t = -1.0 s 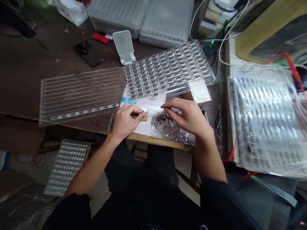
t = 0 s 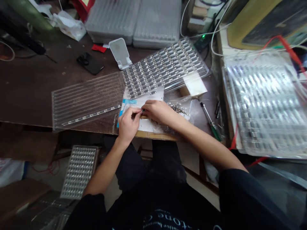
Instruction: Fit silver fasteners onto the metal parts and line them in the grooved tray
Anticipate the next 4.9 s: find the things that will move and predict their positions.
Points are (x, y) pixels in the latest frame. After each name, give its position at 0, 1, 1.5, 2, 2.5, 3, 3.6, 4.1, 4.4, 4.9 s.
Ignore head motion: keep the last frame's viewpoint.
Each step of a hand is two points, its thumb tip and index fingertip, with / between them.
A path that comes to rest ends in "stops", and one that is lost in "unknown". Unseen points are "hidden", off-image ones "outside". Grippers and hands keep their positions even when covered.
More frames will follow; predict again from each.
green-handled screwdriver: (210, 121) (207, 119) (206, 126) (170, 137) (170, 136) (167, 135) (168, 135) (169, 134) (170, 135) (201, 123)
small silver metal part: (140, 112) (149, 122) (145, 122) (141, 127) (140, 126) (135, 125) (135, 125) (135, 124) (133, 124) (138, 128)
left hand: (139, 111)/(138, 111) (153, 123)/(148, 119) (149, 125)/(150, 117) (143, 129)/(147, 123) (145, 128)/(146, 124) (139, 126)/(140, 121) (138, 126)/(138, 121) (139, 124)/(140, 120) (136, 124)/(138, 123) (142, 128)/(143, 128)
right hand: (144, 111)/(142, 111) (206, 121)/(205, 111) (206, 138)/(203, 129) (177, 145)/(170, 141) (169, 143)/(167, 139) (170, 141)/(167, 138) (169, 143)/(169, 138) (169, 142)/(170, 137) (171, 143)/(172, 139) (199, 129)/(202, 120)

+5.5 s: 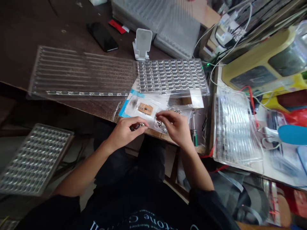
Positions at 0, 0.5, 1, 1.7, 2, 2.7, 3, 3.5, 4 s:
small silver metal part: (139, 125) (133, 116) (135, 110) (140, 107) (141, 106) (139, 105) stops
left hand: (148, 127)/(148, 127) (139, 118)/(142, 114) (136, 111)/(138, 116) (142, 105)/(141, 103) (145, 107)/(141, 104) (140, 106)/(141, 105) stops
right hand: (159, 116)/(155, 116) (150, 107)/(145, 109) (148, 110)/(144, 111) (159, 107)/(154, 106) (155, 107)/(152, 107) (155, 108)/(152, 108) (152, 107)/(148, 108) (151, 106)/(148, 107) (146, 110)/(143, 110)

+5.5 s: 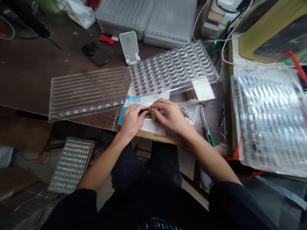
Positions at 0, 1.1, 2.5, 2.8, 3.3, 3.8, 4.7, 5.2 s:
small silver metal part: (145, 111) (126, 102) (113, 104) stops
small silver metal part: hidden hidden (154, 89) (130, 103) (128, 109) (137, 112) (129, 108) (129, 110)
left hand: (148, 109)/(148, 111) (132, 102)/(134, 100) (158, 90)/(158, 91) (133, 102)/(135, 101) (134, 109)/(135, 105) (141, 113)/(142, 110) (133, 107)/(134, 105) (134, 109)/(135, 106)
right hand: (154, 109)/(148, 109) (154, 108)/(149, 103) (170, 117)/(164, 119) (154, 111)/(149, 112) (149, 115)/(141, 119) (168, 119)/(165, 116) (152, 112)/(147, 115) (149, 112)/(144, 117)

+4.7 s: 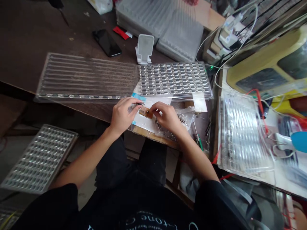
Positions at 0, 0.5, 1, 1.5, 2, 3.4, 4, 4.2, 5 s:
small silver metal part: (139, 104) (137, 106) (150, 110) (151, 110) (129, 90) (122, 98) stops
small silver metal part: hidden hidden hidden hidden hidden (139, 105) (135, 104) (139, 107) (144, 110)
left hand: (141, 105)/(142, 103) (139, 107)/(141, 104) (152, 110)/(151, 108) (153, 111)/(152, 112) (133, 93)/(133, 91) (140, 103)/(141, 102) (139, 105)/(141, 102) (143, 107)/(143, 104) (146, 111)/(146, 110)
right hand: (156, 113)/(151, 115) (152, 113)/(147, 116) (167, 107)/(162, 109) (171, 111)/(165, 111) (170, 111)/(164, 111) (165, 113)/(160, 114) (147, 113)/(143, 113) (147, 114)/(143, 113) (168, 121)/(165, 122)

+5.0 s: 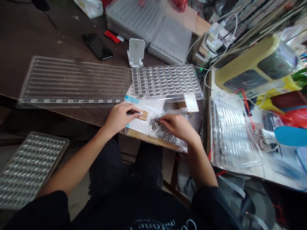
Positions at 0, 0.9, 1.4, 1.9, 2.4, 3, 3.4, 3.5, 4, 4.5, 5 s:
small silver metal part: (137, 112) (136, 112) (137, 114) (133, 108) (120, 114) (144, 113) (144, 114) (144, 113) (125, 94) (116, 98) hidden
left hand: (140, 113)/(139, 113) (139, 112)/(138, 111) (140, 115)/(140, 114) (134, 106)/(133, 105) (128, 111)/(130, 109) (146, 113)/(143, 113) (146, 113)/(144, 115) (146, 114)/(144, 115) (126, 95)/(126, 95) (117, 94)/(117, 95) (135, 93)/(138, 93)
right hand: (162, 122)/(159, 123) (166, 125)/(163, 127) (154, 114)/(149, 116) (144, 114)/(140, 115) (143, 122)/(138, 122) (165, 127)/(163, 126) (167, 124)/(165, 126) (168, 124)/(166, 126) (155, 108)/(152, 110) (158, 109)/(154, 109) (156, 110)/(151, 111)

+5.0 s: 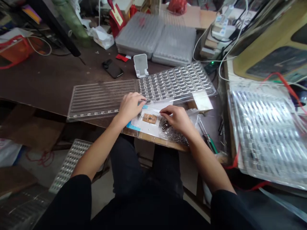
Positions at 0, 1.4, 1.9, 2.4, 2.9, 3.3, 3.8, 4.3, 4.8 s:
small silver metal part: (144, 101) (145, 117) (147, 118) (147, 119) (140, 114) (149, 116) (152, 119) (144, 110) (131, 107)
left hand: (142, 100)/(145, 100) (147, 118)/(147, 116) (148, 118)/(149, 117) (149, 120)/(150, 118) (141, 115)/(142, 113) (150, 116)/(150, 115) (153, 118)/(152, 119) (143, 109)/(145, 109) (130, 102)/(130, 104)
right hand: (163, 113)/(159, 114) (166, 119)/(162, 119) (175, 126)/(173, 127) (165, 116)/(160, 118) (152, 119)/(148, 119) (163, 118)/(158, 118) (172, 125)/(169, 123) (171, 123)/(168, 125) (171, 120)/(168, 121)

